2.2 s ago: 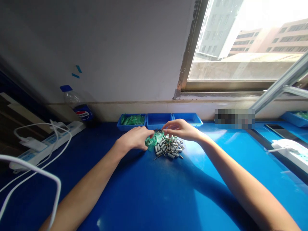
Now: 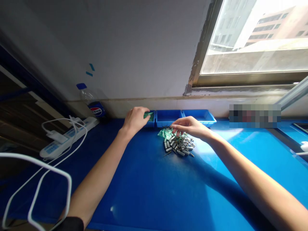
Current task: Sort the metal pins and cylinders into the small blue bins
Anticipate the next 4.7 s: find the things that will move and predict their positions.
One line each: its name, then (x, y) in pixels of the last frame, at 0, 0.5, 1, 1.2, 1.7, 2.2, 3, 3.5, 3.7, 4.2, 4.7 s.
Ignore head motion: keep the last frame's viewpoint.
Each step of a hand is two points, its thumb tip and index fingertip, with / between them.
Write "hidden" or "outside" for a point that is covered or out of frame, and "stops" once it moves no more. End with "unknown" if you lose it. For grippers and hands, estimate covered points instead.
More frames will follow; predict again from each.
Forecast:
small green plastic bag: (165, 133) (165, 133) (165, 133) (167, 133) (167, 128) (151, 117) hidden hidden hidden hidden hidden
left hand: (150, 115)/(151, 112) (154, 123)/(151, 120) (161, 137)/(165, 132) (160, 132)/(164, 132) (167, 122)/(170, 122) (151, 113)/(153, 113) (170, 130)/(171, 131) (173, 130)/(173, 131) (172, 131)/(172, 132) (175, 131)/(175, 133) (176, 128)/(177, 130)
right hand: (171, 127)/(170, 130) (171, 128)/(170, 130) (172, 127)/(171, 129) (173, 126)/(172, 129) (172, 129)/(175, 129) (174, 124)/(174, 126) (187, 130)/(185, 130) (187, 132)/(183, 130) stops

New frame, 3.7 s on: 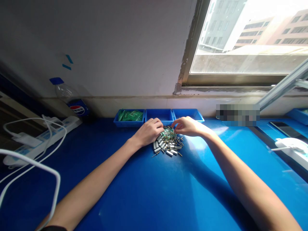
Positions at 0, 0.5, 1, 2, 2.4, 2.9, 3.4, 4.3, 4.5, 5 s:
small green plastic bag: (168, 135) (168, 135) (168, 133) (162, 119) (137, 115) hidden hidden hidden hidden hidden
left hand: (162, 131)/(162, 132) (165, 131)/(165, 133) (165, 129)/(166, 130) (159, 116)/(159, 115) (132, 118)/(138, 118) (147, 127)/(152, 127) (149, 130)/(154, 129) (160, 131)/(160, 127) (151, 133)/(153, 131) (150, 128)/(153, 125)
right hand: (176, 132)/(171, 129) (176, 131)/(172, 130) (177, 132)/(171, 130) (169, 120)/(166, 119) (171, 114)/(168, 118) (172, 119)/(171, 122) (169, 123)/(168, 125) (173, 121)/(172, 122) (179, 118)/(181, 116) (176, 125)/(176, 124)

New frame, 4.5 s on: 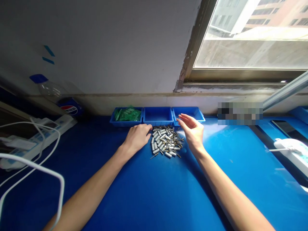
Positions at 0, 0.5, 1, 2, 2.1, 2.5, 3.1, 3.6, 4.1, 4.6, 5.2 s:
left hand: (149, 134)/(152, 131) (148, 129)/(152, 126) (163, 134)/(163, 131) (151, 131)/(157, 127) (154, 130)/(159, 125) (160, 133)/(164, 131) (153, 131)/(157, 131) (163, 129)/(161, 127) (154, 130)/(158, 130) (147, 130)/(150, 131) (159, 132)/(159, 130)
right hand: (179, 120)/(180, 116) (176, 127)/(175, 125) (168, 135)/(166, 132) (178, 127)/(177, 123) (174, 129)/(173, 125) (166, 135)/(164, 132) (181, 125)/(181, 117) (170, 132)/(169, 127) (174, 128)/(175, 121) (177, 128)/(179, 119) (172, 131)/(171, 126)

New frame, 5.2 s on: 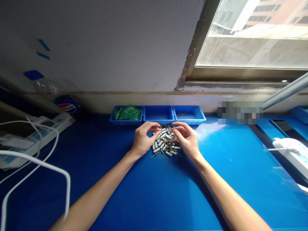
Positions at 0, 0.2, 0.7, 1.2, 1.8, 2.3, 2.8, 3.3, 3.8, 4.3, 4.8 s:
left hand: (160, 131)/(160, 128) (165, 131)/(164, 128) (157, 129)/(160, 130) (152, 129)/(159, 126) (165, 132)/(169, 123) (150, 131)/(154, 131) (160, 129)/(163, 125) (155, 129)/(160, 127) (151, 129)/(155, 127) (160, 129)/(163, 126) (160, 129)/(162, 126)
right hand: (173, 130)/(172, 125) (169, 133)/(168, 128) (180, 126)/(182, 116) (178, 129)/(176, 124) (170, 131)/(170, 128) (181, 122)/(185, 114) (170, 130)/(170, 125) (167, 124)/(168, 119) (175, 127)/(174, 125) (168, 132)/(167, 127) (173, 128)/(172, 125)

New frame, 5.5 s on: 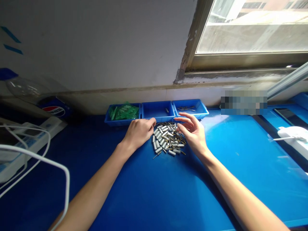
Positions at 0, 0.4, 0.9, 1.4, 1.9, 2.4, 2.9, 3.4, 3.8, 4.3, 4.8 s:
thin metal pin: hidden hidden hidden hidden hidden hidden hidden (160, 122) (169, 125) hidden hidden
left hand: (151, 127)/(154, 127) (159, 129)/(161, 130) (159, 130)/(166, 127) (154, 127)/(159, 126) (165, 127)/(165, 125) (165, 127)/(167, 124) (155, 129)/(159, 129) (156, 124)/(160, 123) (164, 129)/(167, 125) (145, 128)/(149, 127) (159, 127)/(163, 126)
right hand: (177, 124)/(179, 115) (170, 131)/(167, 126) (183, 121)/(186, 108) (180, 122)/(182, 113) (172, 128)/(171, 121) (174, 126)/(172, 124) (185, 119)/(185, 111) (182, 121)/(182, 117) (172, 129)/(170, 127) (186, 119)/(186, 113) (175, 127)/(173, 123)

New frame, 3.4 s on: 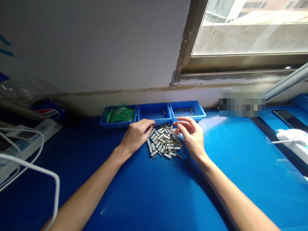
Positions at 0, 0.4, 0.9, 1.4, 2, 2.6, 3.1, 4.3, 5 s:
thin metal pin: (156, 125) (163, 129) hidden hidden hidden hidden hidden hidden hidden
left hand: (151, 127)/(156, 126) (159, 132)/(161, 128) (141, 130)/(145, 130) (154, 130)/(158, 129) (152, 131)/(157, 130) (151, 129)/(155, 127) (161, 134)/(163, 129) (150, 133)/(158, 126) (161, 134)/(162, 130)
right hand: (177, 124)/(177, 119) (167, 132)/(165, 130) (182, 122)/(182, 116) (170, 131)/(168, 126) (174, 126)/(174, 120) (173, 128)/(172, 122) (166, 134)/(164, 132) (175, 128)/(175, 119) (166, 131)/(165, 130)

